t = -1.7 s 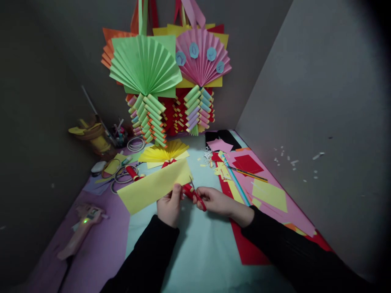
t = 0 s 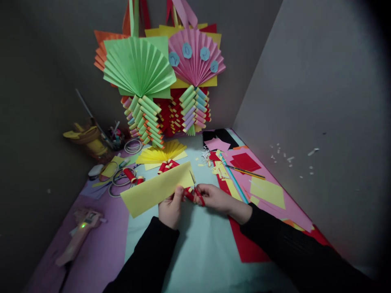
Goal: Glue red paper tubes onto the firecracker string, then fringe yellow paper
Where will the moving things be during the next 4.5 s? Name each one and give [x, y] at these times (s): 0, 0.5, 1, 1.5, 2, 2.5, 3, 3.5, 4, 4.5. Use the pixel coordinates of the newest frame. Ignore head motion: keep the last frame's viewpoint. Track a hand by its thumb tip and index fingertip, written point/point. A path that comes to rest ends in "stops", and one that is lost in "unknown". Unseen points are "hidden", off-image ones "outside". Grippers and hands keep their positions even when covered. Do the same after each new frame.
folded yellow paper strip: [157, 189] [161, 189] [149, 184] [153, 184] [156, 185] [159, 185] [160, 185] [156, 185] stops
left hand: [181, 186]/[183, 201] [183, 187]/[185, 202] [172, 182]/[177, 192] [175, 183]/[180, 193] [178, 184]/[183, 196] [181, 186]/[185, 197] [182, 186]/[186, 198] [177, 184]/[181, 194] [174, 182]/[179, 191] [178, 185]/[183, 194]

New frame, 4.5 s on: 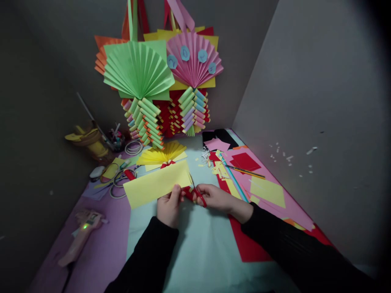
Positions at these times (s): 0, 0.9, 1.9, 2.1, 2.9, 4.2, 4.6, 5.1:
folded yellow paper strip: [157, 184] [158, 184] [160, 184] [160, 185] [148, 185] [154, 188] [154, 187] [157, 189]
left hand: [178, 185]/[183, 195] [178, 186]/[183, 196] [180, 186]/[185, 197] [181, 186]/[185, 197] [170, 182]/[176, 191] [176, 185]/[181, 198] stops

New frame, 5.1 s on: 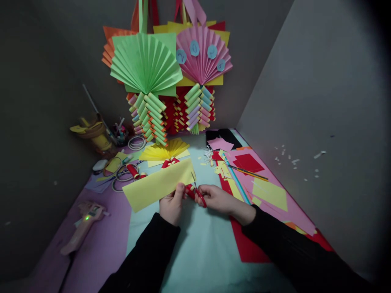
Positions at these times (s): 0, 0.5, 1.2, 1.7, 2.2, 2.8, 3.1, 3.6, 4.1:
right hand: [195, 203]/[199, 201] [194, 202]/[199, 200] [194, 199]/[198, 198] [195, 199]/[199, 199] [194, 212]/[198, 205] [195, 206]/[199, 202] [195, 205]/[199, 202] [195, 204]/[200, 202] [195, 202]/[199, 201]

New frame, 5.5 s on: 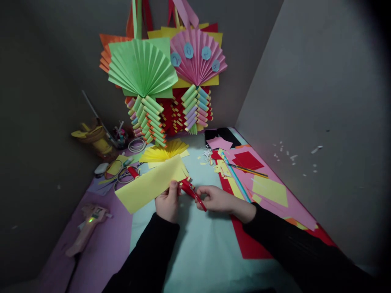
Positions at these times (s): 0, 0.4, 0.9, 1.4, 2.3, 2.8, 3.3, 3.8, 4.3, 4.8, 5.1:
folded yellow paper strip: [152, 184] [155, 184] [157, 184] [156, 185] [156, 184] [159, 185] [163, 185] [166, 185] [166, 183] [154, 183] [156, 183]
red-handled scissors: [195, 194] [196, 192] [196, 191] [196, 191] [197, 191] [197, 190] [198, 189] [200, 188] [200, 189] [193, 195] [194, 195]
left hand: [174, 181]/[180, 191] [177, 182]/[182, 194] [178, 182]/[183, 195] [178, 182]/[183, 194] [179, 182]/[183, 195] [182, 183]/[185, 198] [185, 184]/[188, 198] [188, 186]/[189, 199] [189, 187]/[188, 196] [178, 184]/[183, 186] [180, 185]/[181, 184]
right hand: [194, 209]/[199, 202] [194, 206]/[200, 200] [195, 206]/[200, 199] [195, 206]/[200, 199] [196, 204]/[200, 200] [196, 202]/[200, 200] [194, 200]/[197, 199] [194, 197]/[197, 197] [197, 202]/[201, 199] [192, 211]/[196, 207] [192, 208]/[195, 205]

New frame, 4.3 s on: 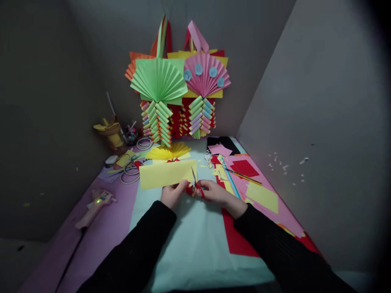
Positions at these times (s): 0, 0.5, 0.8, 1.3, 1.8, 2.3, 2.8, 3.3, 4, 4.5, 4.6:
folded yellow paper strip: [168, 174] [158, 173] [159, 174] [159, 175] [160, 174] [161, 175] [162, 176] [163, 176] [165, 176] stops
red-handled scissors: [197, 184] [191, 189] [191, 188] [191, 189] [192, 188] [193, 187] [194, 186] [194, 187] [196, 184] stops
left hand: [187, 180]/[186, 188] [179, 176]/[182, 179] [180, 177]/[181, 178] [181, 177]/[183, 178] [182, 178]/[182, 187] [183, 178]/[182, 188] [184, 179]/[182, 189] [185, 178]/[185, 189] [187, 181]/[186, 191] stops
right hand: [193, 193]/[197, 193] [188, 202]/[192, 200] [188, 200]/[191, 198] [188, 200]/[192, 197] [188, 199]/[193, 197] [190, 198]/[193, 197] [190, 197]/[194, 196] [189, 195]/[194, 195] [190, 194]/[195, 194] stops

